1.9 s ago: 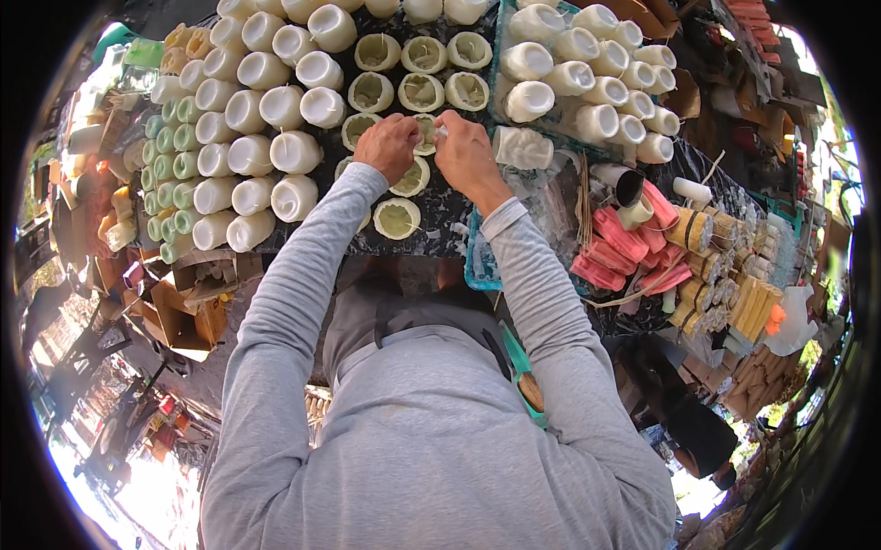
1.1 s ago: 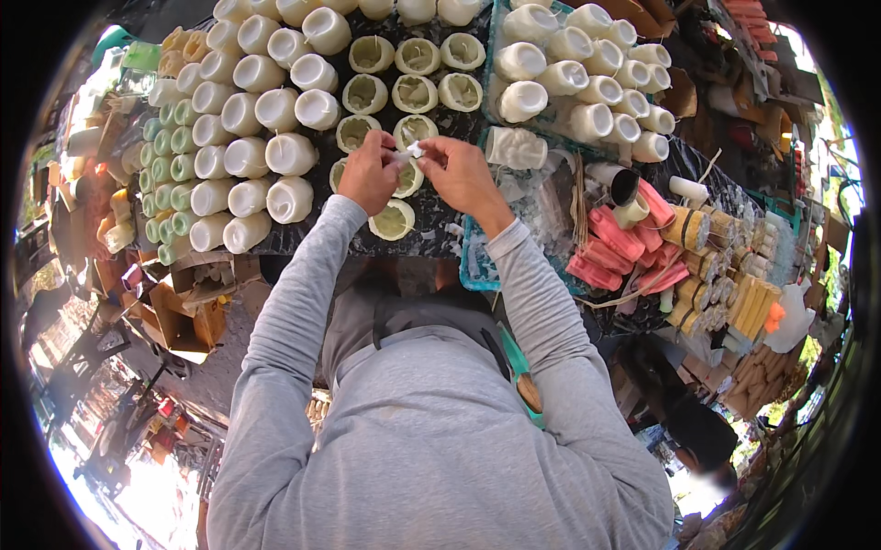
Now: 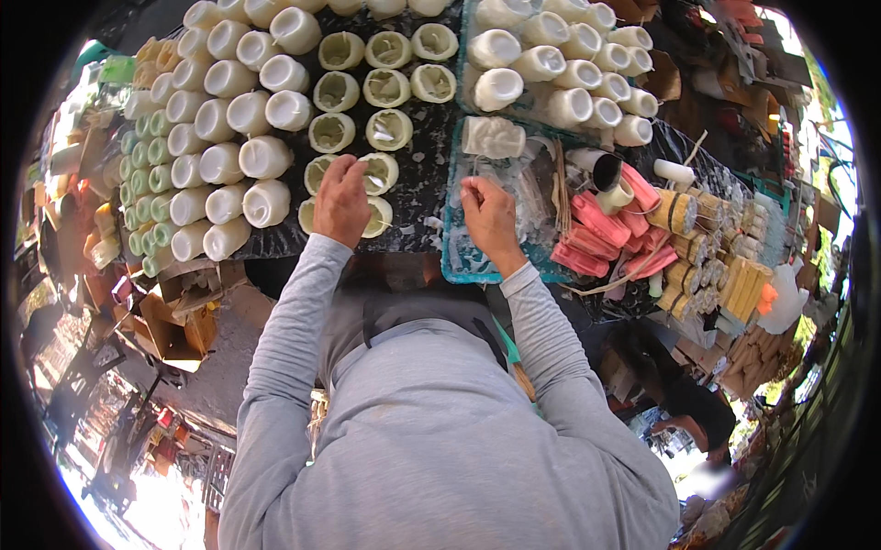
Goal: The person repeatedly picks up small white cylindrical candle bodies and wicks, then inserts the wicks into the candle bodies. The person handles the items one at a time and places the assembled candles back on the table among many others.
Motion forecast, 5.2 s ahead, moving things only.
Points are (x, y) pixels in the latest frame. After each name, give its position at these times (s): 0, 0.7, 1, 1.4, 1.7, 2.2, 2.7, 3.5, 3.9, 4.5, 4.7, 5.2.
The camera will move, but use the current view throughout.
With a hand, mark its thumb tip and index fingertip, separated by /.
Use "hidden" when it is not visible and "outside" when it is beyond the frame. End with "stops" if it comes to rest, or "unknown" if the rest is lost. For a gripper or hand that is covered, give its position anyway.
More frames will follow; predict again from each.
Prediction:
white wax chunk: hidden (489, 232) (477, 249) (454, 235) (460, 206) (384, 166) (381, 171) stops
flat white wax shard: hidden hidden hidden hidden hidden hidden hidden hidden (532, 149) (530, 176) (512, 210) (453, 195)
left hand: (356, 184)/(362, 164) (481, 216)/(474, 223) (463, 232)/(474, 249) (459, 249)/(441, 219) (391, 199)/(379, 184) (365, 180)/(367, 166) (368, 163)/(373, 133) (433, 216)/(435, 196) (449, 196)/(447, 180) (503, 213)/(490, 188) (502, 210)/(504, 202) (462, 228)/(467, 206)
right hand: (465, 194)/(466, 183) (492, 224)/(499, 227) (479, 247)/(481, 252) (462, 220)/(448, 223) (465, 198)/(463, 195) (386, 171)/(390, 152) (391, 181)/(392, 163) (516, 154)/(527, 140) (530, 155)/(534, 150) (524, 186)/(525, 178) (509, 214)/(511, 207) (464, 174)/(436, 189)

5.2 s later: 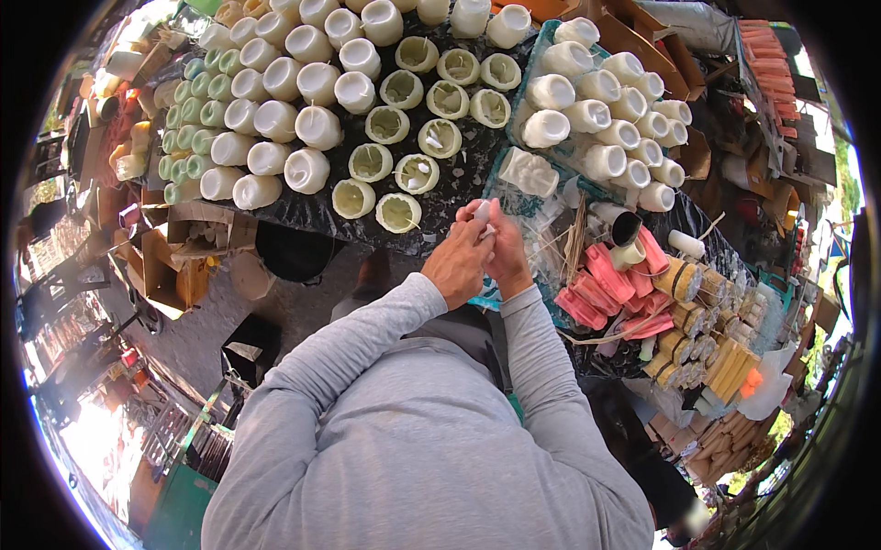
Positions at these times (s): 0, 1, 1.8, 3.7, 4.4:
flat white wax shard: (483, 214) (429, 166) hidden hidden hidden
translucent wax shard: hidden hidden hidden (527, 239) (500, 238)
left hand: (484, 247)/(494, 227) (416, 163)/(417, 157) (436, 219)/(434, 204) (528, 213)/(546, 201) (495, 248)/(505, 218)
right hand: (498, 198)/(469, 206) (432, 179)/(426, 179) (553, 212)/(567, 206) (517, 246)/(544, 238) (503, 260)/(505, 246)

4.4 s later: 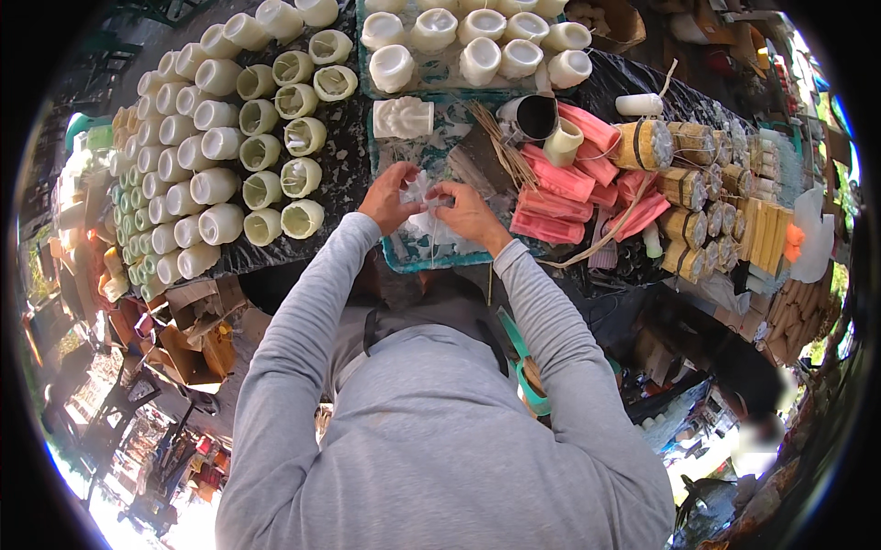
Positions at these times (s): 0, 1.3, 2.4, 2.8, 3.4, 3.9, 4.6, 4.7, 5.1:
translucent wax shard: (420, 192) (399, 237) (318, 207) hidden hidden hidden hidden hidden hidden
left hand: (419, 205)/(414, 171) (331, 240)/(321, 231) (299, 214)/(295, 204) (300, 210)/(297, 200) (296, 208)/(293, 200) (298, 206)/(294, 196) stops
right hand: (432, 213)/(431, 198) (390, 201)/(385, 225) (325, 213)/(315, 201) (402, 212)/(401, 198) (414, 224)/(410, 193) (437, 203)/(429, 186) (488, 119)/(480, 146) (489, 112)/(482, 141) (372, 195)/(371, 182)

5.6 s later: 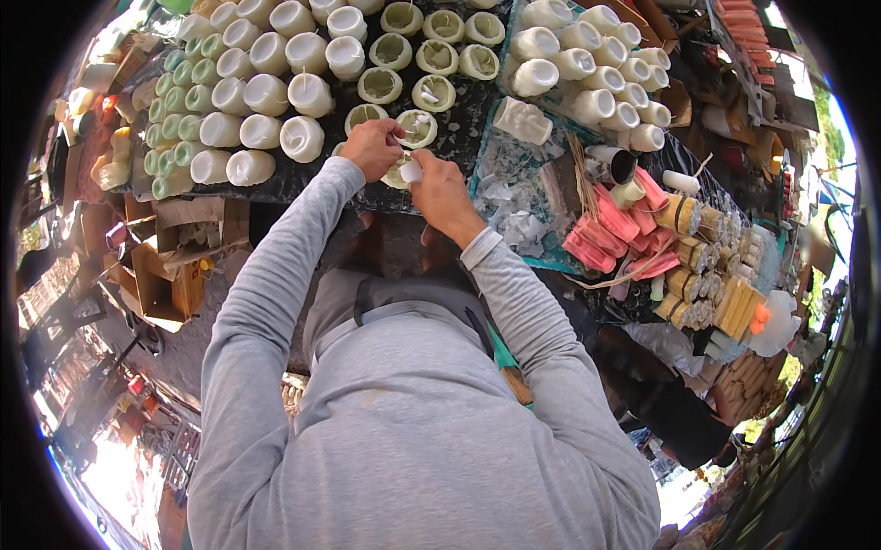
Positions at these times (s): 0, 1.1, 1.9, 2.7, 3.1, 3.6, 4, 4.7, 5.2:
thin white wax flake: hidden hidden (517, 212) (412, 170) (406, 170) (402, 177) (403, 223) (400, 213) (402, 203)
left hand: (395, 151)/(397, 138) (385, 170)/(391, 152) (381, 183)/(374, 166) (382, 184)/(381, 170) (383, 176)/(385, 163) (389, 182)/(396, 171) (399, 212)/(405, 217) (391, 199)/(395, 204) (388, 191)/(389, 194)
right hand: (414, 182)/(411, 158) (462, 209)/(466, 200) (516, 209)/(516, 203) (417, 173)/(417, 166) (414, 175)/(414, 163) (407, 186)/(408, 172) (405, 215)/(416, 219) (400, 204)/(402, 207) (407, 194)/(409, 198)

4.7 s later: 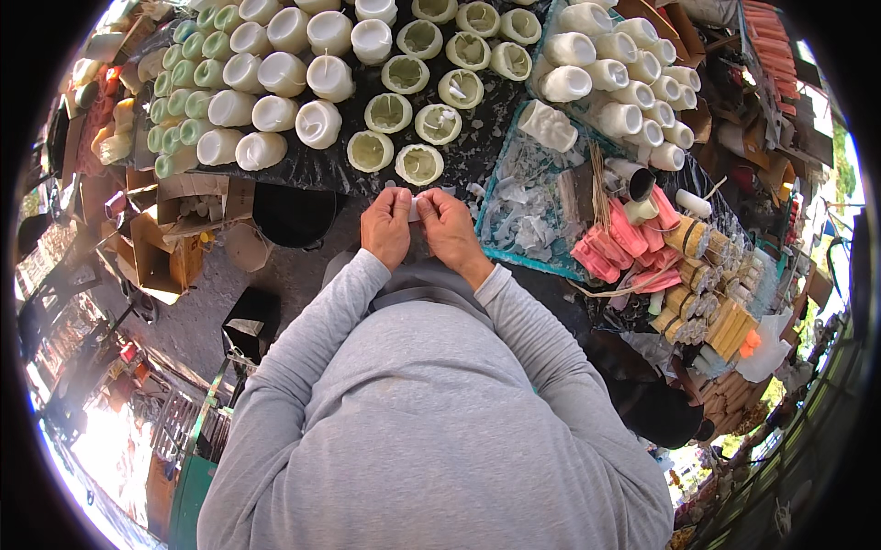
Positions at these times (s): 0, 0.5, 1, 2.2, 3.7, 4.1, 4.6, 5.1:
thin white wax flake: (414, 208) (418, 198) (413, 195) (414, 167) stops
left hand: (406, 193)/(410, 197) (405, 185)/(405, 187) (404, 179)/(410, 186) (401, 186)/(400, 169) (364, 159)/(362, 156) (363, 156)/(366, 150) (442, 245)/(444, 231) (501, 234)/(492, 217)
right hand: (416, 200)/(417, 203) (424, 191)/(426, 194) (426, 206)/(425, 187) (476, 213)/(481, 206) (374, 150)/(380, 145) (418, 139)/(411, 133) (520, 248)/(548, 230) (515, 239)/(533, 225)

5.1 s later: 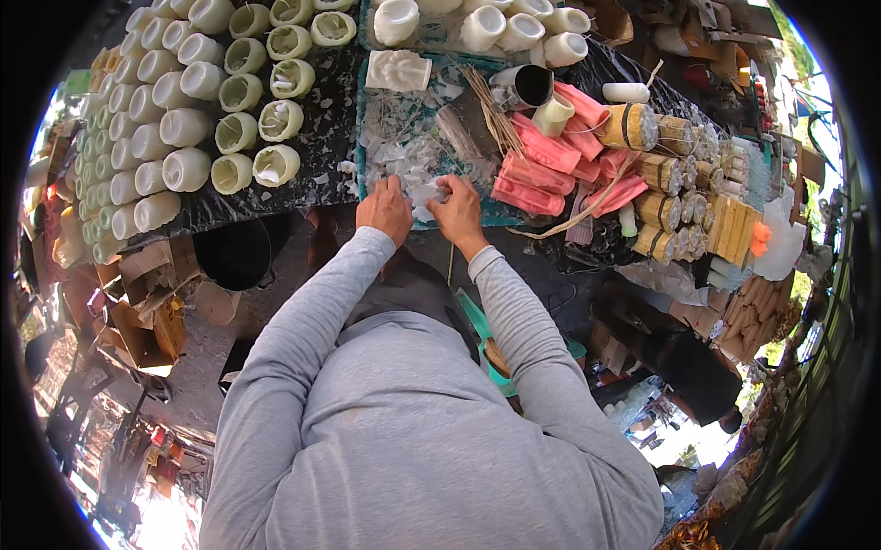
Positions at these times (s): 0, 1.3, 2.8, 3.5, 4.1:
translucent white wax strip: (429, 194) (437, 187) (238, 193) (245, 165) (251, 157)
left hand: (408, 204)/(392, 190) (436, 200)/(429, 182) (235, 177)/(240, 171) (244, 161)/(251, 153) (238, 152)/(246, 144)
right hand: (426, 203)/(441, 182) (441, 192)/(435, 189) (246, 199)/(242, 190) (248, 185)/(243, 177) (249, 166)/(247, 156)

